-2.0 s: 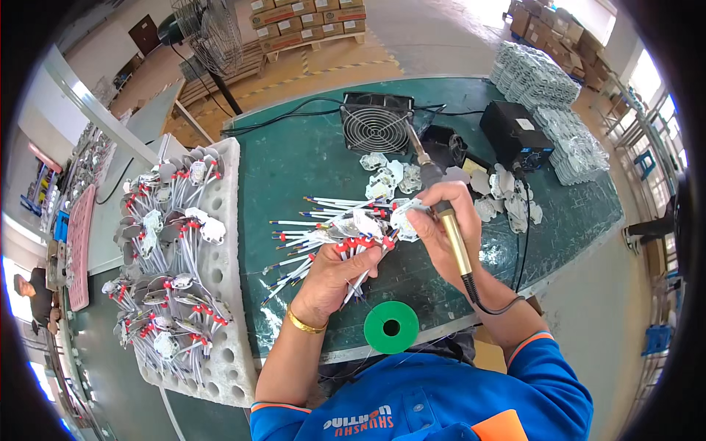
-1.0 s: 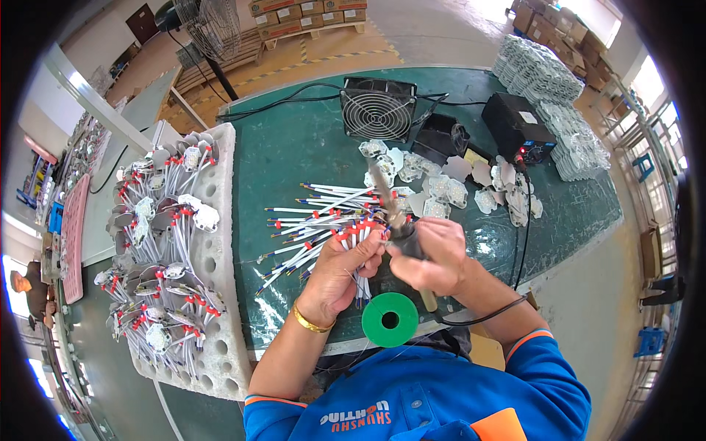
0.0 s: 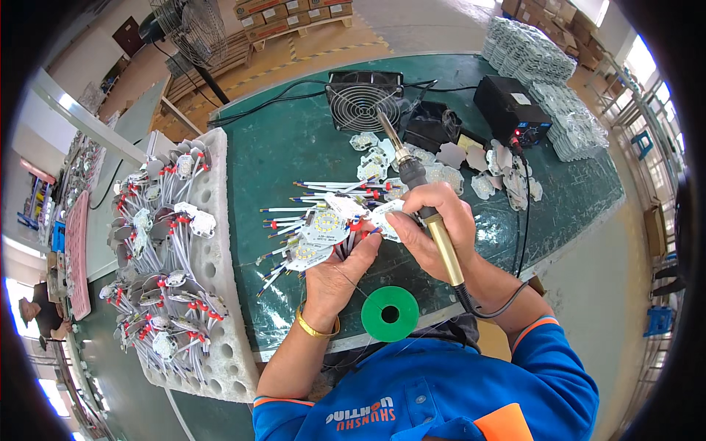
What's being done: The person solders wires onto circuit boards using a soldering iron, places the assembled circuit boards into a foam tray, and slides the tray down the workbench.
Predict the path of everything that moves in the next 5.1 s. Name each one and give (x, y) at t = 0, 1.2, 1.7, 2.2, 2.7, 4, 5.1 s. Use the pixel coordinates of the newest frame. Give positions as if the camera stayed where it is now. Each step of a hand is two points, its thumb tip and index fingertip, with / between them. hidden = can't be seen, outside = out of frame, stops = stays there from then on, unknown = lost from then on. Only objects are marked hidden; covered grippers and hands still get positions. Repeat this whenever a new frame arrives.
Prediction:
soldering iron with gold handle: (425, 205) (453, 302) (432, 315) (427, 314) (444, 296) (408, 239) (434, 296)
bunch of wired LED circuit boards: (329, 232) (288, 277) (289, 282) (290, 281) (291, 265) (321, 251) (284, 274)
white LED circuit board: (389, 218) (346, 232) (357, 238) (354, 235) (350, 227) (384, 254) (362, 261)
left hand: (374, 238)/(364, 222) (331, 267)/(314, 253) (336, 272)/(317, 256) (335, 269)/(316, 256) (330, 250)/(328, 247) (362, 258)/(359, 239) (341, 276)/(333, 259)
right hand: (389, 219)/(408, 206) (468, 366)/(453, 313) (438, 361)/(429, 326) (425, 325)/(421, 325) (445, 311)/(441, 312) (389, 260)/(401, 250) (438, 310)/(429, 315)

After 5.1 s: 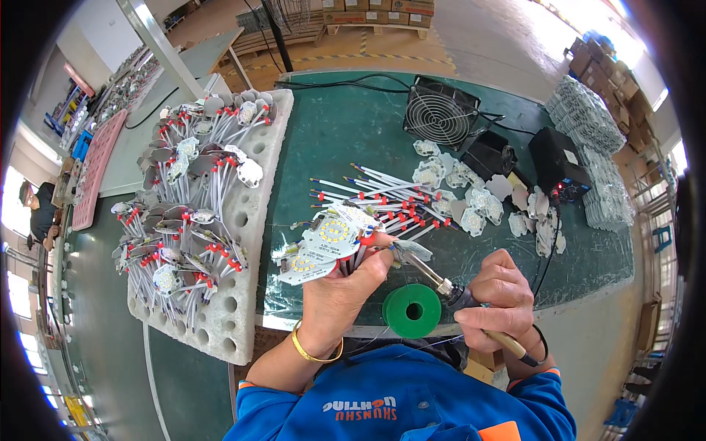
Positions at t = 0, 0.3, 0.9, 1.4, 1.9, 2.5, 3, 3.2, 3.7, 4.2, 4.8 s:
soldering iron with gold handle: (466, 301) (468, 295) (464, 281) (458, 293) (452, 299) (446, 243) (450, 251) (450, 246) (496, 220) (487, 219) (522, 223)
bunch of wired LED circuit boards: (333, 240) (339, 236) (350, 233) (343, 233) (343, 231) (366, 233) (381, 232) (388, 229) (345, 207) (405, 203) (400, 175)
white LED circuit board: (413, 250) (415, 249) (418, 251) (413, 247) (413, 244) (425, 253) (422, 267) (422, 265) hidden hidden hidden
white LED circuit board: hidden hidden hidden hidden hidden hidden hidden hidden (475, 223) (475, 230) (504, 228)
left hand: (388, 259)/(386, 240) (387, 253)/(385, 234) (390, 249)/(391, 233) (384, 245)/(384, 231) (384, 245)/(385, 227) (401, 246)/(403, 236) (411, 251)/(411, 247) (411, 244)/(414, 249) (323, 215)/(351, 223) (430, 220)/(433, 206) (411, 185)/(415, 164)
right hand: (462, 317)/(460, 316) (463, 309)/(459, 309) (461, 298)/(460, 293) (462, 305)/(457, 306) (456, 307)/(449, 308) (432, 256)/(445, 247) (428, 266)/(446, 254) (429, 262)/(444, 249) (481, 225)/(489, 212) (473, 240)/(480, 218) (501, 227)/(514, 220)

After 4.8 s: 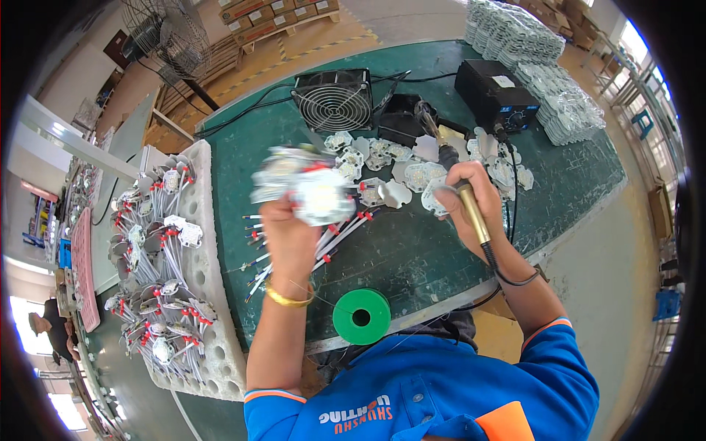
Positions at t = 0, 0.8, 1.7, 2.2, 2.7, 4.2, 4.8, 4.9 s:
soldering iron with gold handle: (459, 182) (391, 188) (375, 211) (381, 202) (363, 208) (397, 318) stops
bunch of wired LED circuit boards: (302, 190) (307, 233) (307, 232) (297, 240) (291, 247) (261, 290) stops
white LED circuit board: (438, 196) (356, 202) (350, 229) (348, 216) (340, 223) (307, 249) stops
left hand: (318, 194)/(313, 172) (331, 239)/(340, 224) (338, 237)/(342, 226) (343, 243)/(340, 226) (337, 243)/(330, 228) (298, 274)/(295, 271) (299, 276)/(294, 279) (300, 278)/(293, 279)
right hand: (435, 195)/(448, 182) (366, 200)/(381, 185) (365, 228)/(371, 223) (366, 213)/(373, 207) (351, 226)/(356, 218) (405, 331)/(391, 335) stops

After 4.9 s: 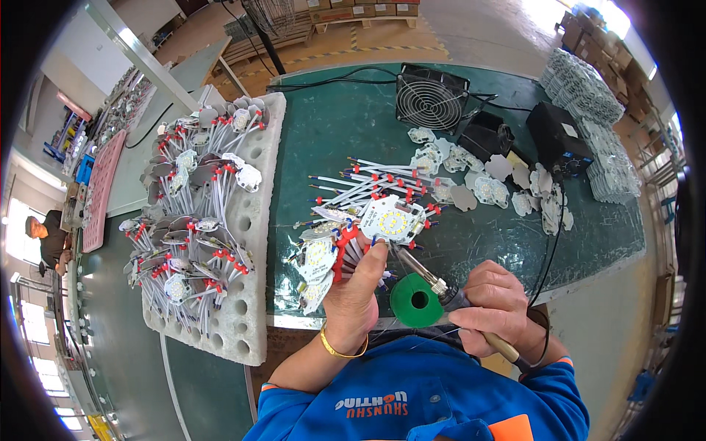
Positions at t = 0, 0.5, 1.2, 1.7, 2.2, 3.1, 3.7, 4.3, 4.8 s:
soldering iron with gold handle: (458, 302) (453, 300) (458, 217) (463, 228) (460, 228) (452, 241) (451, 243) (475, 301) (469, 291)
bunch of wired LED circuit boards: (331, 251) (333, 246) (351, 235) (354, 233) (347, 240) (347, 235) (345, 238) (333, 244) (335, 240)
white LED circuit board: (392, 220) (393, 216) (418, 220) (427, 229) (425, 232) (419, 251) stops
left hand: (378, 244)/(369, 245) (379, 239)/(368, 241) (395, 237)/(389, 226) (397, 240)/(397, 225) (395, 241)/(394, 226) (391, 251)/(396, 237) (392, 250)/(395, 237) (387, 255)/(389, 240) (388, 253)/(388, 240)
right hand: (459, 319)/(453, 316) (454, 308)/(449, 308) (430, 229)/(443, 207) (432, 234)/(456, 230) (425, 243)/(454, 231) (427, 250)/(445, 245) (428, 250)/(440, 248) (478, 319)/(475, 317) (475, 303)/(468, 307)

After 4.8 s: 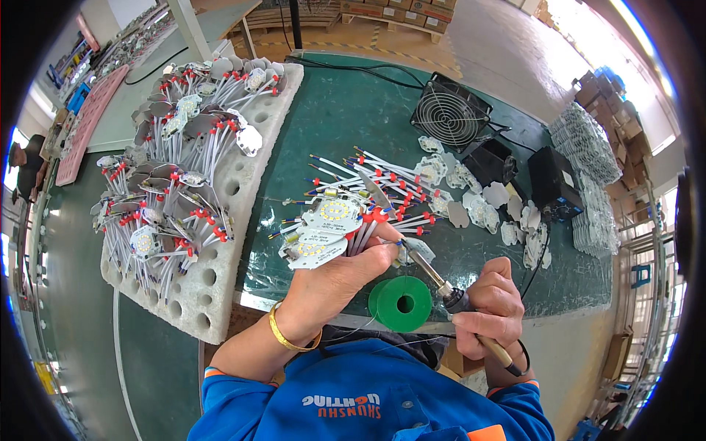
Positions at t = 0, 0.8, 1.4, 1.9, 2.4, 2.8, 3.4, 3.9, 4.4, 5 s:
soldering iron with gold handle: (459, 303) (466, 278) (466, 246) (472, 243) (494, 230) (499, 229) (496, 249) (488, 242) (483, 235) (482, 239)
bunch of wired LED circuit boards: (336, 225) (356, 208) (372, 209) (398, 213) (351, 202) (282, 195) (125, 228) (74, 254) (97, 226) (101, 223)
white LED circuit board: (417, 251) (417, 241) (436, 253) (433, 251) hidden hidden hidden hidden hidden hidden
left hand: (390, 251)/(391, 237) (389, 231)/(393, 220) (414, 231)/(412, 233) (421, 229)/(423, 239) (376, 221)/(378, 210) (322, 203)/(325, 202) (143, 237)/(148, 227) (83, 244)/(80, 240) (109, 227)/(108, 222) (106, 234)/(97, 237)
right hand: (460, 316)/(459, 318) (467, 290)/(472, 287) (445, 256)/(462, 251) (442, 247)/(465, 238) (490, 230)/(495, 218) (495, 230)/(497, 225) (484, 231)/(494, 230) (478, 230)/(485, 230) (472, 229)/(477, 228) (471, 232)/(476, 231)

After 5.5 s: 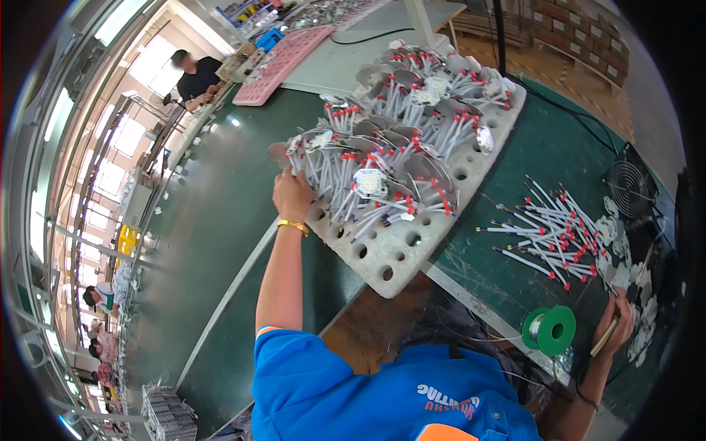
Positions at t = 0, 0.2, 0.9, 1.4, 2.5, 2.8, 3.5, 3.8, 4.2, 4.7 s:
soldering iron with gold handle: (620, 309) (619, 310) (625, 305) (623, 302) (619, 285) (615, 292) (616, 285) (607, 285) (631, 287) (626, 273)
white LED circuit board: hidden hidden (607, 290) (605, 287) (595, 280) (593, 283) (590, 287) (583, 288) (609, 272) (601, 259)
white wire with red grommet: hidden hidden hidden hidden (579, 261) (576, 262) (575, 265) (575, 261) (575, 265) (579, 278)
left hand: (299, 174)/(290, 168) (287, 179)/(276, 170) (533, 273)/(538, 263) (566, 258)/(562, 242) (588, 273)/(581, 267) (587, 276)/(583, 273) (584, 281)/(583, 278) (586, 270)/(586, 270) (584, 272)/(586, 266) (586, 266)/(585, 282)
right hand: (615, 299)/(620, 299) (616, 295)/(622, 295) (614, 295)/(622, 296) (616, 295)/(624, 286) (598, 286)/(613, 281) (594, 290)/(612, 284) (599, 287)/(610, 282) (591, 294)/(603, 285) (611, 281)/(626, 275) (603, 267)/(619, 263)

